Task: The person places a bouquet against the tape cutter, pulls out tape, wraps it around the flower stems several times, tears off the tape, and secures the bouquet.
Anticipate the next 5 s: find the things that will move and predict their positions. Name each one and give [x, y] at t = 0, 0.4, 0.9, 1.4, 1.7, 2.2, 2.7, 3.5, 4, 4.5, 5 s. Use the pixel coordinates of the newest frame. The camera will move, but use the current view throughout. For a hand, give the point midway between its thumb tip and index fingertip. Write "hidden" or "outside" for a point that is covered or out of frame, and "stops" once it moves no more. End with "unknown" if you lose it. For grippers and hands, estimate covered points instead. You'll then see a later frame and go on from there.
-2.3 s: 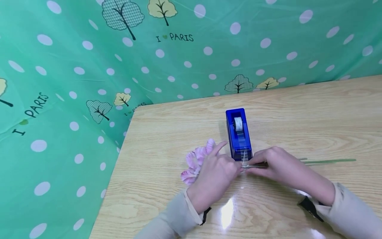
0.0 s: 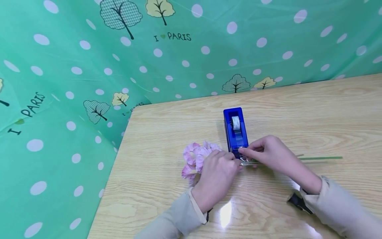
pink artificial flower bouquet: [244, 164] [244, 164] [243, 163] [244, 162] [244, 163] [247, 165] [249, 165] [244, 158] [236, 143] [240, 149] [243, 154]
left hand: [240, 166] [240, 166] [238, 165] [239, 166] [239, 168] [243, 169] [245, 167] [238, 161] [231, 148] [234, 156] [237, 162]
right hand: [240, 156] [241, 157] [242, 157] [243, 157] [243, 157] [248, 162] [251, 159] [248, 148] [240, 160] [246, 146] [243, 150]

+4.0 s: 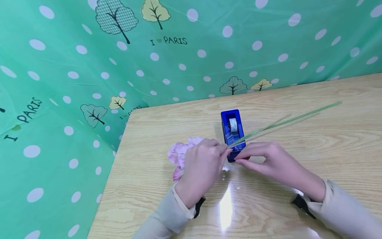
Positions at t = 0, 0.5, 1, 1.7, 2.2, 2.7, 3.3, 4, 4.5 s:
pink artificial flower bouquet: [233, 145] [237, 152] [240, 157] [237, 152] [234, 145] [235, 144] stops
left hand: [228, 151] [231, 159] [234, 165] [234, 158] [229, 149] [229, 147] [226, 147] [225, 145] [229, 147]
right hand: [237, 163] [243, 148] [240, 153] [242, 152] [239, 155] [239, 156] [237, 155] [234, 152] [236, 152]

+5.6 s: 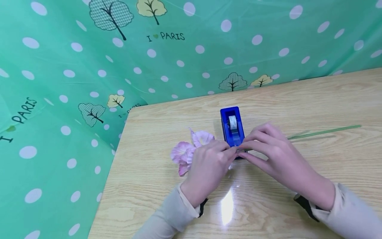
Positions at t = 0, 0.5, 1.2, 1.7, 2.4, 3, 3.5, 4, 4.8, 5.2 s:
pink artificial flower bouquet: [240, 150] [239, 151] [240, 151] [240, 153] [238, 149] [241, 138] [245, 132] [253, 132] [275, 125] [296, 120]
left hand: [236, 152] [232, 153] [227, 149] [227, 144] [234, 139] [247, 159] [257, 167] [263, 166] [283, 161] [304, 156]
right hand: [239, 154] [240, 152] [242, 149] [242, 161] [238, 155] [242, 146] [246, 141] [251, 142] [275, 133] [294, 126]

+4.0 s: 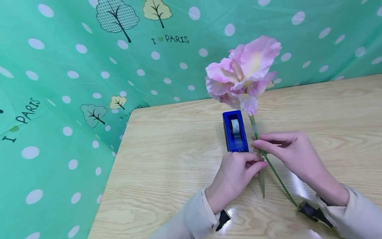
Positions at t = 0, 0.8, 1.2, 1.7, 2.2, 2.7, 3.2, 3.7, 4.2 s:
pink artificial flower bouquet: [257, 133] [278, 126] [298, 122] [308, 120] [306, 125] [301, 132] [301, 133] [303, 132] [305, 132]
left hand: [267, 166] [286, 161] [306, 156] [315, 154] [318, 158] [317, 164] [314, 165] stops
right hand: [255, 143] [278, 134] [296, 127] [306, 126] [305, 132] [301, 140] [301, 142] [302, 141] [306, 143]

